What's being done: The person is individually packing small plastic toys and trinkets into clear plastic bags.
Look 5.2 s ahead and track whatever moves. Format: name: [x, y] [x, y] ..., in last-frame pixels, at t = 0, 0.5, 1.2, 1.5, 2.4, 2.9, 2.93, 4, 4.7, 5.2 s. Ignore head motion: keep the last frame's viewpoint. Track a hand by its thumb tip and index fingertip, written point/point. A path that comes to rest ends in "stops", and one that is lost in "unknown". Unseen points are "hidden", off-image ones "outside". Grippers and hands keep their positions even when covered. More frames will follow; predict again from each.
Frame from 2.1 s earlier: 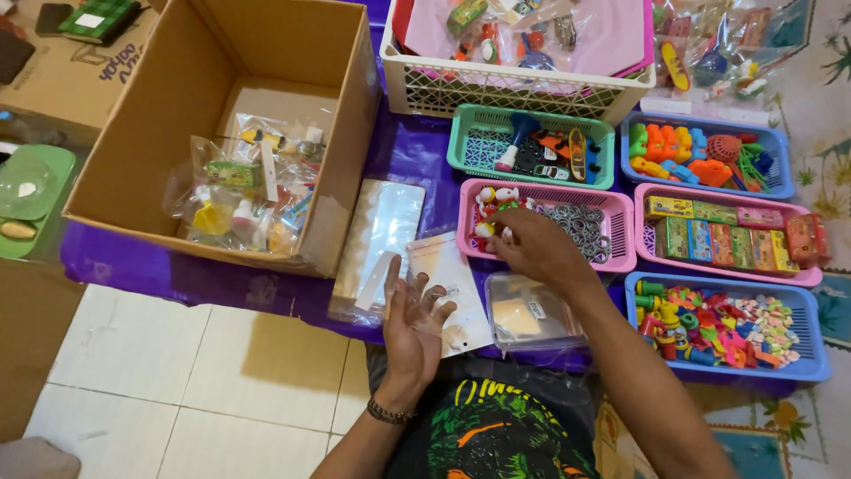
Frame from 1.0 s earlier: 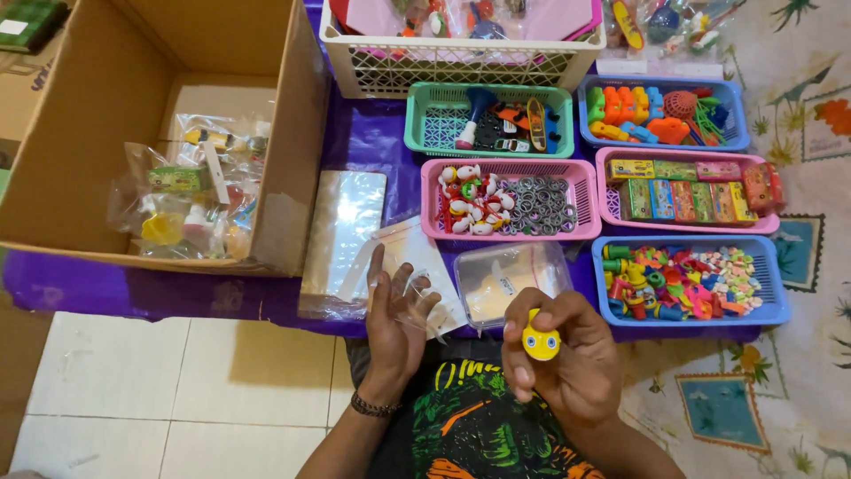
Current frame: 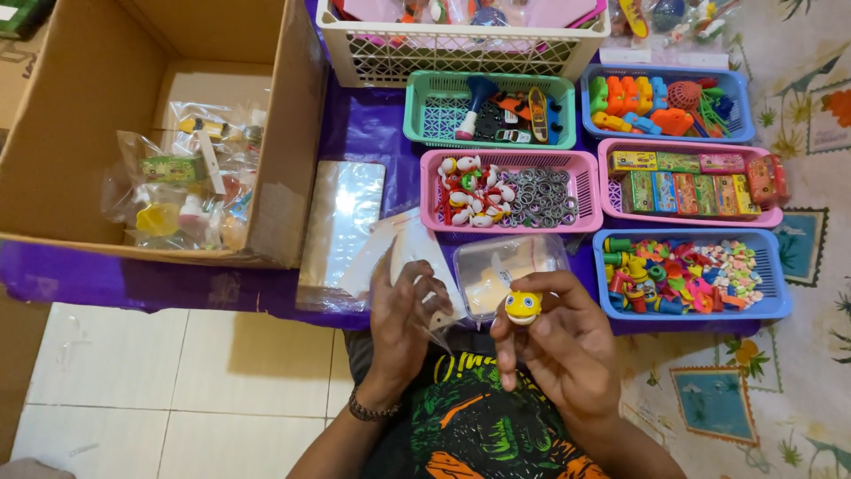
clear plastic bag with white header: [396, 273] [436, 267] [444, 273] [445, 273] [427, 281] [433, 281] [433, 281] [435, 287] stops
yellow and white shark toy: [523, 307] [508, 314] [512, 316] [512, 319] [552, 315] [533, 321] [534, 320] [554, 299] [562, 295] [569, 296]
left hand: [407, 286]/[394, 239] [490, 316]/[461, 231] [495, 321]/[488, 283] [497, 329]/[491, 289] [468, 325]/[445, 233] [472, 324]/[451, 234] [473, 324]/[452, 234] [415, 271]/[457, 234] [427, 277]/[461, 238] [430, 279]/[452, 231]
right hand: [539, 323]/[521, 283] [536, 323]/[504, 296] [561, 304]/[504, 301] [531, 313]/[509, 311] [554, 338]/[551, 282] [514, 344]/[542, 311] [515, 343]/[543, 307] [646, 300]/[530, 273] [568, 314]/[533, 305] [558, 313]/[548, 275]

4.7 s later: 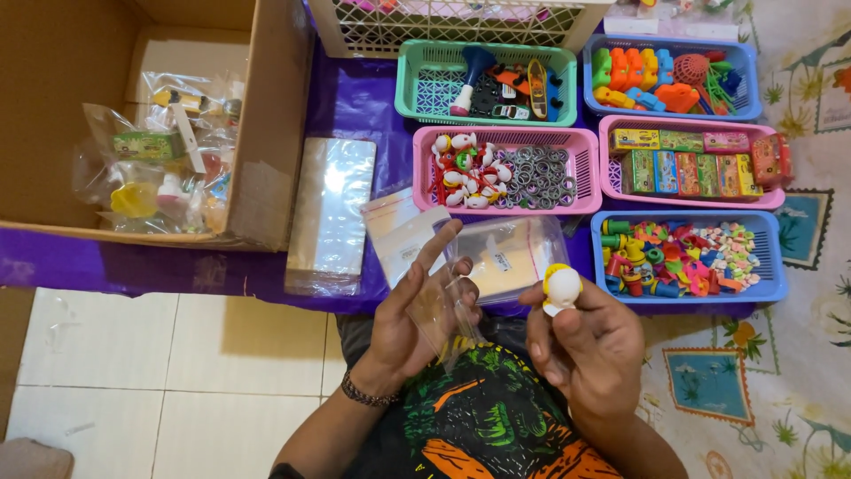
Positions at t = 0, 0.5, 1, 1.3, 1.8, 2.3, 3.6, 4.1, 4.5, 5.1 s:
yellow and white shark toy: [561, 286] [569, 287] [532, 298] [516, 300] [478, 288] [447, 279] [432, 274] [440, 277] stops
red and white shark toy: hidden hidden hidden hidden hidden hidden [510, 174] [530, 248] [541, 330] [552, 350]
left hand: [419, 266]/[456, 224] [423, 268]/[446, 217] [408, 256]/[408, 204] [404, 255]/[404, 207] [416, 266]/[408, 212] [427, 268]/[427, 213] [395, 255]/[405, 213] [405, 259]/[414, 214] [406, 268]/[408, 212] [408, 267]/[410, 212]
right hand: [568, 307]/[530, 296] [556, 306]/[547, 266] [514, 319]/[537, 288] [510, 318]/[521, 288] [493, 310]/[497, 288] [501, 297]/[517, 283] [511, 186]/[516, 166] [536, 267]/[524, 228] [523, 329]/[552, 314] [531, 345]/[566, 333]

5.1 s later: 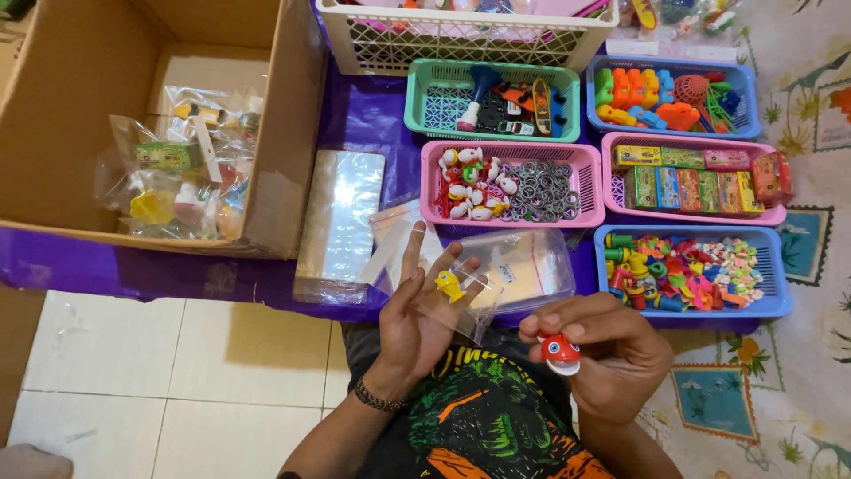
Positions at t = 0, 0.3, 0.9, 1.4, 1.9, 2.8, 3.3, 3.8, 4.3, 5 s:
clear plastic bag with white header: [443, 281] [443, 281] [444, 281] [444, 283] [444, 287] [414, 282] [404, 283] [417, 277] [422, 279] [426, 281]
yellow and white shark toy: [448, 285] [449, 284] [450, 285] [451, 285] [448, 288] [424, 280] [419, 281] [432, 283] stops
red and white shark toy: [560, 353] [558, 352] [555, 344] [648, 339] [553, 295] [534, 299] [507, 309] [488, 297] [480, 288] [452, 301]
left hand: [419, 273]/[421, 221] [420, 273]/[424, 222] [422, 271]/[424, 220] [423, 272]/[426, 220] [422, 275]/[423, 222] [386, 278]/[389, 218] [382, 285]/[378, 218] [400, 291]/[388, 219] [401, 294]/[390, 222] [406, 288]/[401, 220]
right hand: [539, 348]/[573, 336] [533, 350]/[570, 337] [533, 349]/[565, 327] [642, 375]/[628, 320] [555, 317]/[551, 272] [551, 310]/[536, 281] [516, 315]/[494, 301] [483, 314]/[493, 288] [482, 310]/[485, 285] [475, 317]/[482, 295]

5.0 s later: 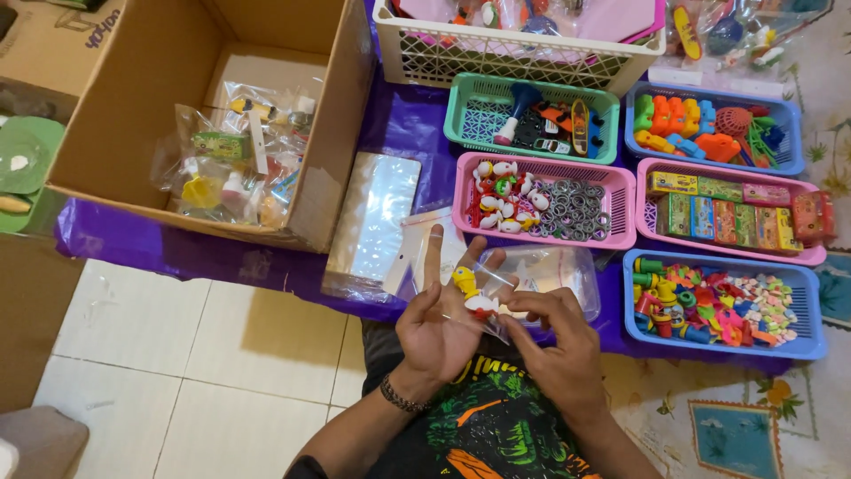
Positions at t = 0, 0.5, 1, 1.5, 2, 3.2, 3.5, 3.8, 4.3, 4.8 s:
clear plastic bag with white header: [459, 285] [448, 283] [429, 287] [433, 285] [420, 265] [458, 292] stops
yellow and white shark toy: [465, 281] [435, 268] [414, 271] [420, 269] [413, 248] [439, 263] stops
red and white shark toy: [481, 307] [451, 296] [431, 294] [437, 291] [434, 267] [455, 289] [456, 286] [465, 290] stops
thin red plastic stick: hidden hidden hidden hidden [554, 277] [485, 317] [486, 308] [463, 307] [464, 309] [454, 307]
left hand: [439, 289]/[438, 224] [438, 280]/[446, 230] [420, 280]/[427, 241] [424, 277]/[437, 244] [426, 264]/[414, 211] [451, 325]/[446, 220] [452, 324]/[447, 218] [458, 326]/[454, 221] [456, 328]/[457, 223] [450, 327]/[455, 225]
right hand: [502, 325]/[512, 304] [488, 324]/[472, 306] [509, 184]/[513, 178] [513, 182]/[513, 166] [600, 256]/[605, 244] [524, 339]/[517, 328] [523, 329]/[526, 321] [506, 331]/[503, 323] [512, 329]/[525, 321] [505, 328]/[511, 317]

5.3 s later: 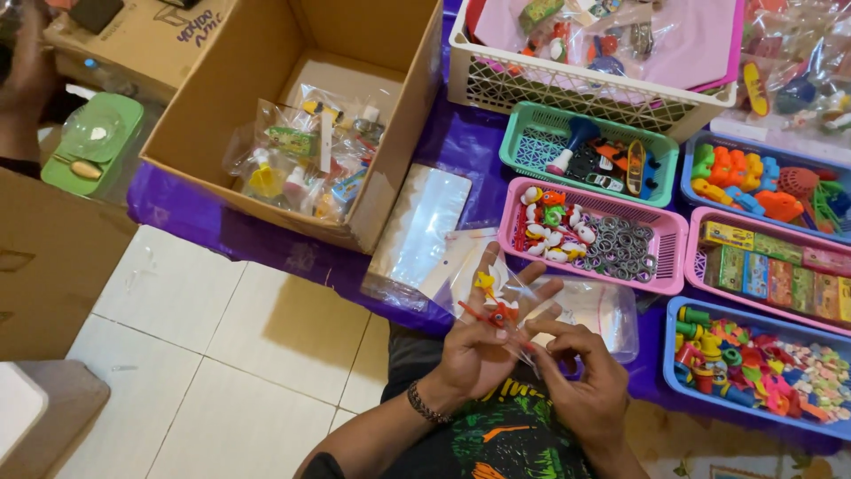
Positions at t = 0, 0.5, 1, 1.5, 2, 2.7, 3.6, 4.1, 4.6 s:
thin red plastic stick: [487, 323] [488, 319] [490, 320] [494, 318] [513, 331] [506, 324] [495, 314] [483, 305] [489, 309]
left hand: [501, 344]/[495, 240] [489, 336]/[498, 233] [491, 341]/[493, 241] [498, 336]/[501, 240] [488, 334]/[497, 236] [495, 335]/[509, 239] [488, 327]/[498, 235] [495, 320]/[493, 236] [516, 325]/[496, 236]
right hand: [531, 353]/[554, 351] [543, 342]/[568, 335] [526, 339]/[522, 332] [537, 343]/[525, 331] [558, 351]/[537, 339] [545, 346]/[517, 320] [570, 355]/[549, 347] [555, 355]/[535, 330] [537, 343]/[525, 328]

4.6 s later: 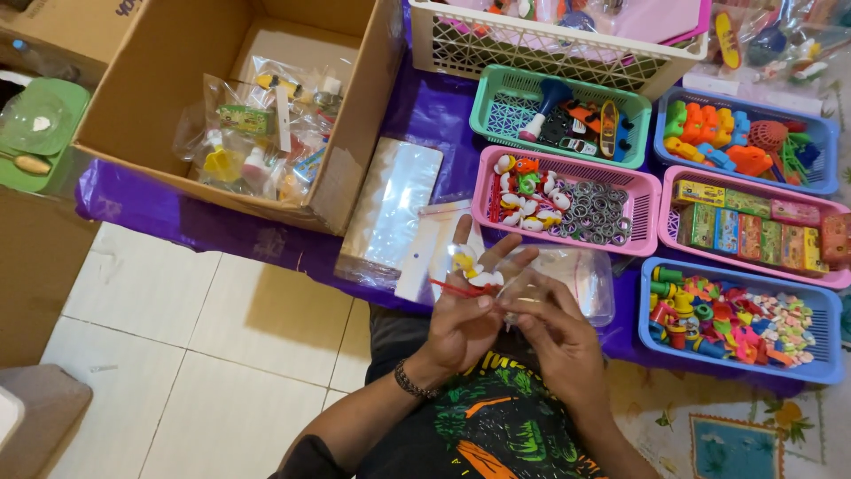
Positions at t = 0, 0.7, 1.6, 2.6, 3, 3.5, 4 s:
clear plastic bag with white header: [476, 279] [516, 279] [523, 310] [515, 298] [525, 307] [529, 306] [532, 307]
yellow and white shark toy: [464, 262] [495, 270] [511, 309] stops
red and white shark toy: [487, 282] [531, 277] [538, 313] [514, 306] [526, 300] [538, 297] [537, 293]
thin red plastic stick: [464, 291] [528, 293] hidden [525, 299] [542, 306] [556, 303] [555, 301]
left hand: [493, 306]/[469, 213] [480, 285]/[490, 239] [518, 340]/[518, 286] [512, 304]/[503, 263] [508, 304]/[506, 249] [506, 295]/[511, 269] [504, 284]/[506, 277]
right hand: [516, 321]/[504, 306] [585, 291]/[581, 275] [553, 302]/[559, 280] [539, 310]/[547, 271] [550, 297]/[555, 287] [571, 289]/[575, 282] [581, 284]/[581, 284]

